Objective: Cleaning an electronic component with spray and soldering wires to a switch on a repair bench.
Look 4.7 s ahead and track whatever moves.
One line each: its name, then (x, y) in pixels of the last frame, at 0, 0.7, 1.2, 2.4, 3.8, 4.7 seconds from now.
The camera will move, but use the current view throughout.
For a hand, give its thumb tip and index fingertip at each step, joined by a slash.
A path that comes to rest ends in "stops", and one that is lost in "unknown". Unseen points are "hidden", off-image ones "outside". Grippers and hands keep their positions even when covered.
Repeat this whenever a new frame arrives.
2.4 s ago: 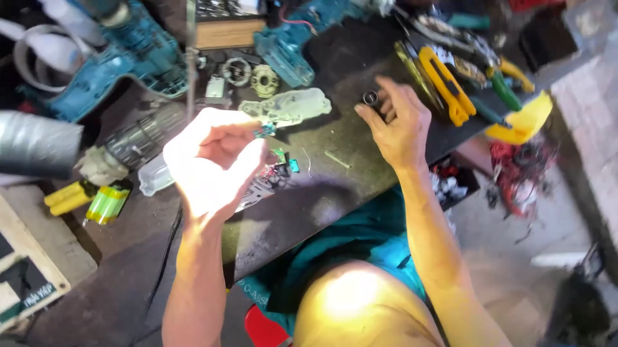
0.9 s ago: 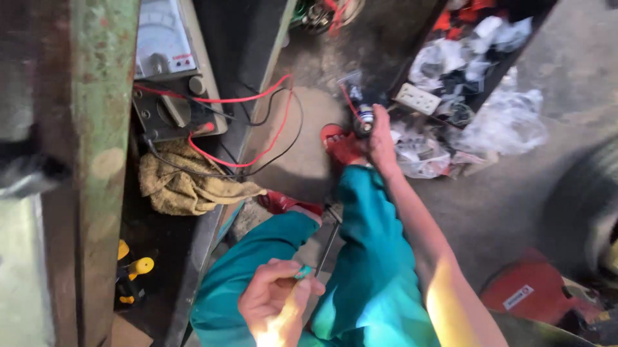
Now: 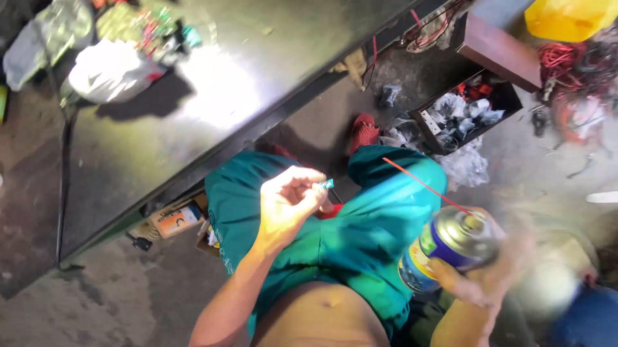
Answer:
small teal switch: (326, 184) (309, 199) (311, 198) (315, 195) (323, 196) (323, 195)
blue spray can with red straw: (446, 251) (376, 291) stops
left hand: (326, 192)/(325, 181) (308, 206)/(308, 197) (311, 205)/(311, 195) (316, 202)/(314, 191) (323, 204)/(323, 189) (324, 203)/(323, 188)
right hand: (435, 266)/(505, 232) (365, 289)/(390, 235) (361, 286)/(385, 232) (361, 280)/(385, 228) (357, 277)/(385, 233) (355, 277)/(384, 232)

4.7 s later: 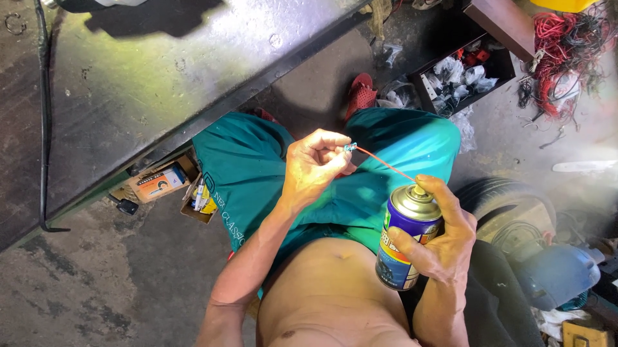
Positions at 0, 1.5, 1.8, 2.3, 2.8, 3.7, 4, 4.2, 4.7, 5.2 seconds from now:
small teal switch: (350, 147) (350, 148) (351, 148) (351, 149) (347, 157) (346, 167) (343, 168) (343, 170) (334, 167) (331, 163)
blue spray can with red straw: (408, 238) (409, 238) (409, 238) (411, 240) (426, 222) (458, 203) (459, 202) (458, 210) (432, 238) (414, 242)
left hand: (350, 155)/(350, 139) (351, 155)/(350, 141) (350, 155)/(350, 141) (348, 157)/(349, 142) (343, 162)/(346, 154) (342, 177)/(344, 170) (341, 177)/(339, 170) (341, 177)/(339, 169) (332, 171)/(333, 163) (329, 168)/(331, 160)
right hand: (386, 230)/(420, 184) (386, 231)/(420, 185) (385, 229)/(418, 184) (388, 235)/(427, 187) (422, 236)/(482, 200) (460, 216)/(534, 201) (462, 216)/(560, 202) (465, 217)/(559, 206) (418, 256)/(455, 218) (398, 255)/(423, 209)

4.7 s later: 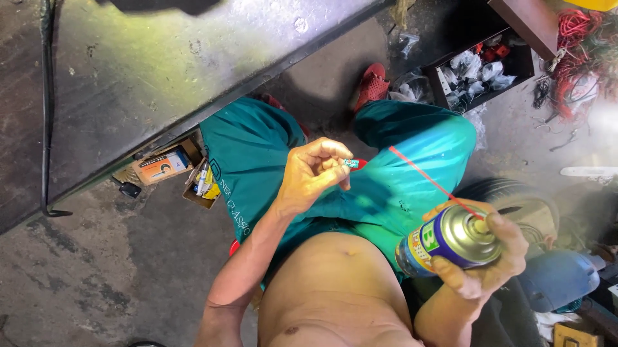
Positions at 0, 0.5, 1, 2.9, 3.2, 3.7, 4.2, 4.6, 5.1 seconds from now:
small teal switch: (351, 164) (348, 160) (348, 161) (416, 84) (405, 108) (338, 168) (305, 191) (266, 164) (286, 21)
blue spray can with red straw: (447, 243) (428, 246) (452, 223) (436, 54) (439, 53) (439, 53) (439, 53) (439, 53) hidden
left hand: (348, 168)/(350, 160) (346, 164)/(348, 157) (346, 167)/(344, 159) (425, 79)/(407, 88) (404, 110)/(400, 106) (337, 175)/(334, 165) (302, 199)/(300, 190) (264, 170)/(259, 165) (283, 38)/(276, 19)
right hand: (433, 261)/(476, 225) (411, 258)/(442, 213) (443, 238)/(535, 199) (422, 58)/(459, 47) (473, 72)/(493, 66) (452, 107)/(463, 103) (376, 154)/(385, 146) (432, 76)/(439, 68) outside

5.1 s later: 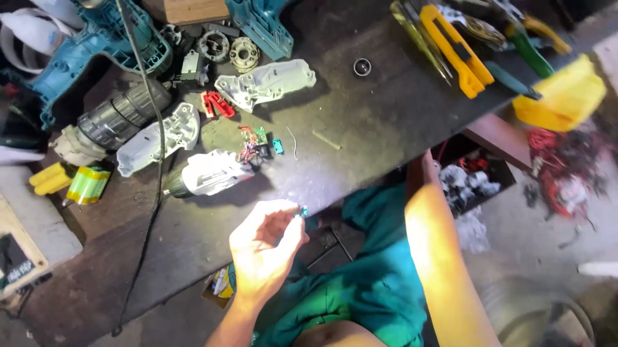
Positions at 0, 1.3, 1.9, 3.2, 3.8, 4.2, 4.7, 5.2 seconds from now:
small teal switch: (303, 211) (302, 191) stops
grey analog multimeter: hidden (444, 212) (446, 213) outside (223, 346) (413, 175) (389, 65) (378, 59)
test probe with red lead: hidden (384, 234) (345, 201) outside outside (288, 193) (444, 171) (476, 183)
test probe with black lead: hidden (377, 248) (350, 261) outside outside (327, 239) (574, 262) (570, 257)
left hand: (301, 221)/(297, 210) (379, 273)/(375, 256) (411, 238)/(397, 190) outside outside/(208, 326) (368, 193)/(342, 141) (554, 195)/(559, 149) (602, 258)/(522, 253)
right hand: (410, 104)/(427, 97) (412, 246)/(470, 207) (467, 291)/(474, 234) outside (101, 278)/(104, 227) (428, 188)/(434, 184) (395, 73)/(403, 66) (492, 196)/(479, 155)

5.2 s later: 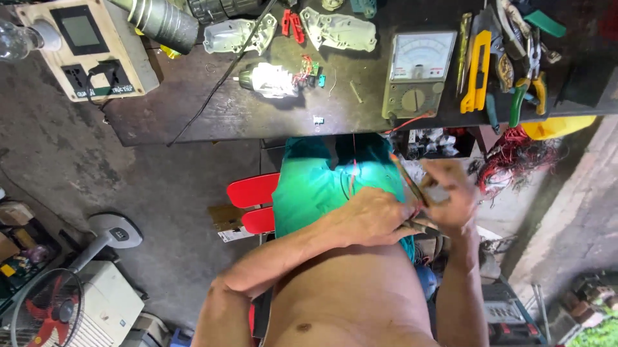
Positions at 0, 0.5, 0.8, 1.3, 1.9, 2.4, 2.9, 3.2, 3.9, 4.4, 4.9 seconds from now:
test probe with red lead: (408, 179) (400, 199) (398, 165) (397, 191) (396, 194) (358, 137) (368, 161) (362, 141) (356, 146) (358, 139) (358, 139)
test probe with black lead: (415, 226) (342, 160) (345, 154) (349, 174) (355, 177) (364, 183) (369, 178) (359, 159) (352, 158) stops
left hand: (422, 231)/(403, 216) (366, 170)/(378, 187) (397, 167)/(404, 165) (389, 196)/(394, 182) (357, 176)/(362, 168) (339, 168)/(341, 152) (331, 158)/(338, 151) (309, 129)/(310, 114) (311, 124)/(315, 118) stops
right hand: (411, 187)/(421, 166) (389, 212)/(406, 205) (418, 216)/(431, 216) (399, 188)/(418, 156) (390, 183)/(379, 162) (399, 183)/(390, 157) (347, 153)/(345, 146) (347, 127)/(347, 123) (337, 129)/(334, 128) (339, 124)/(335, 124) (338, 124)/(335, 125)

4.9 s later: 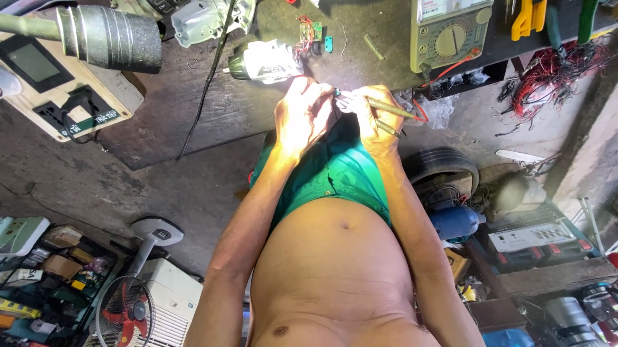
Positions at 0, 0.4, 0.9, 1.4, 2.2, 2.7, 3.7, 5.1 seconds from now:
test probe with red lead: (390, 108) (389, 108) (389, 107) (389, 103) (387, 101) (385, 96) stops

